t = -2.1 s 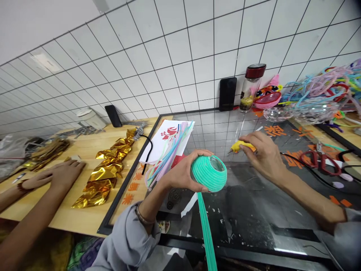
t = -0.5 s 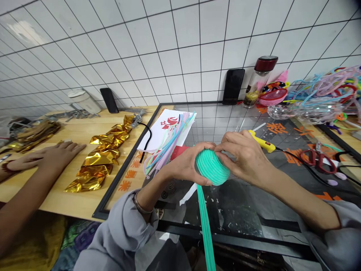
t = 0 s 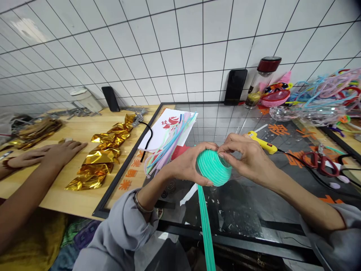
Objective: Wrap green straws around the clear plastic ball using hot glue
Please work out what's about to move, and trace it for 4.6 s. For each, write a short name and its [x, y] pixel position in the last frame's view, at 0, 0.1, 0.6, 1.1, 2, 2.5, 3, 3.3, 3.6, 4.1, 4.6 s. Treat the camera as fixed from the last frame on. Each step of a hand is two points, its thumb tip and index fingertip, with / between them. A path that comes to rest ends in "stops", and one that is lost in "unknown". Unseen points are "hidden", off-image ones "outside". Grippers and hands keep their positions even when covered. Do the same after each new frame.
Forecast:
clear plastic ball wrapped in green straws: [214, 168] [214, 168] [215, 168] [215, 168] [214, 168] [214, 168] [210, 167] [210, 168] [209, 168] [209, 158] [200, 141]
bunch of green straws: [205, 225] [205, 225] [205, 225] [205, 225] [205, 225] [205, 225] [205, 225] [205, 225] [205, 225] [205, 225] [204, 213]
left hand: [213, 190]/[217, 151] [212, 190]/[216, 151] [213, 191]/[217, 153] [212, 190]/[216, 153] [209, 190]/[217, 154] [208, 189]/[217, 154] [206, 189]/[217, 155] [204, 190]/[216, 157] [203, 192]/[214, 156] [209, 178]/[208, 145] [207, 155]/[194, 129]
right hand: [220, 153]/[219, 157] [220, 153]/[218, 158] [220, 153]/[218, 157] [222, 152]/[217, 159] [233, 156]/[216, 158] [235, 151]/[220, 153] [218, 178]/[215, 148] [215, 183]/[210, 154] [214, 181]/[210, 155] [219, 166]/[220, 148] [208, 188]/[195, 187]

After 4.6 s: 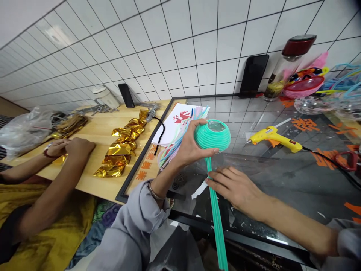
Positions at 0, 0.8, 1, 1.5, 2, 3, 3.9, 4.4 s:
clear plastic ball wrapped in green straws: [213, 136] [203, 125] [205, 127] [217, 138] [222, 146] [225, 156] stops
yellow hot glue gun: [272, 136] [272, 136] [272, 136] [270, 134] [278, 127] [273, 134] stops
bunch of green straws: [215, 209] [204, 174] [207, 177] stops
single green straw: hidden [217, 180] [234, 181] [239, 205] stops
left hand: [220, 151]/[206, 124] [212, 139]/[190, 116] [214, 141]/[193, 117] [222, 151]/[209, 126] [226, 160]/[219, 134] [227, 172]/[229, 142] stops
right hand: [220, 184]/[207, 182] [215, 158]/[205, 153] [233, 164]/[217, 156] [268, 139]/[273, 129] [276, 134]/[283, 134] [274, 141]/[278, 140] [276, 144]/[279, 136] [277, 143]/[280, 140]

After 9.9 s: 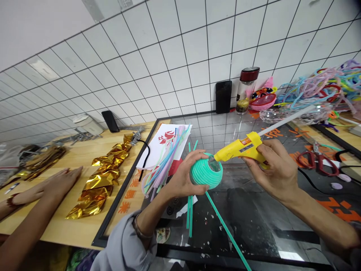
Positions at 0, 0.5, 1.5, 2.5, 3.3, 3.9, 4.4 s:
clear plastic ball wrapped in green straws: [207, 172] [207, 172] [207, 173] [207, 172] [206, 171] [206, 168] [199, 161]
yellow hot glue gun: [243, 148] [242, 148] [243, 148] [243, 148] [244, 146] [258, 138] [256, 143]
left hand: [209, 190]/[209, 159] [208, 190]/[208, 159] [207, 189]/[209, 159] [207, 189]/[209, 159] [208, 188]/[208, 158] [207, 184]/[205, 156] [203, 172]/[195, 148]
right hand: [245, 156]/[248, 152] [245, 155]/[248, 151] [245, 155]/[248, 152] [247, 155]/[247, 152] [244, 155]/[248, 153] [254, 146]/[261, 150] [256, 147]/[264, 147]

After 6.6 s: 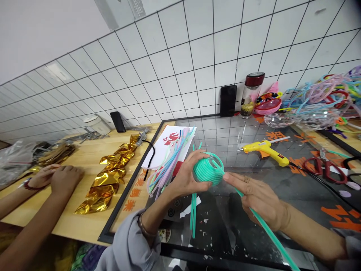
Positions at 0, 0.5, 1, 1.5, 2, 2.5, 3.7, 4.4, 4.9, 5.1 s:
single green straw: [252, 211] [248, 209] [260, 210] [261, 205] [236, 206] [244, 206] [247, 210] stops
right hand: [243, 199]/[241, 213] [239, 199]/[236, 208] [242, 198]/[237, 205] [229, 180]/[224, 174] [234, 176]/[223, 173] [225, 178]/[215, 173] [225, 177]/[216, 175] [224, 176]/[216, 173] stops

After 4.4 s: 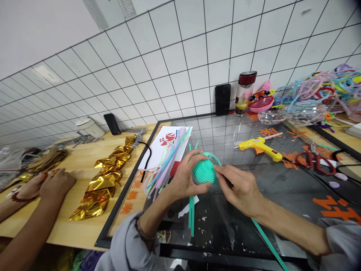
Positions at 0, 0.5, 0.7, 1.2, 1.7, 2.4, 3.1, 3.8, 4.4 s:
clear plastic ball wrapped in green straws: [206, 170] [206, 170] [206, 170] [206, 170] [206, 171] [205, 169] [210, 177] stops
single green straw: [243, 205] [243, 206] [243, 207] [244, 207] [244, 207] [230, 209] [222, 214] [221, 213] [246, 202]
left hand: [208, 184]/[208, 160] [207, 184]/[204, 159] [208, 184]/[208, 157] [208, 185]/[208, 162] [214, 194]/[210, 161] [207, 186]/[204, 160] [209, 196]/[206, 164] [210, 195]/[208, 164] [209, 199]/[209, 165]
right hand: [220, 174]/[212, 171] [219, 174]/[212, 170] [219, 173]/[212, 170] [219, 174]/[211, 170] [218, 174]/[212, 170] [232, 172]/[224, 165] [231, 173]/[227, 165] [221, 212]/[209, 202] [228, 186]/[216, 182]

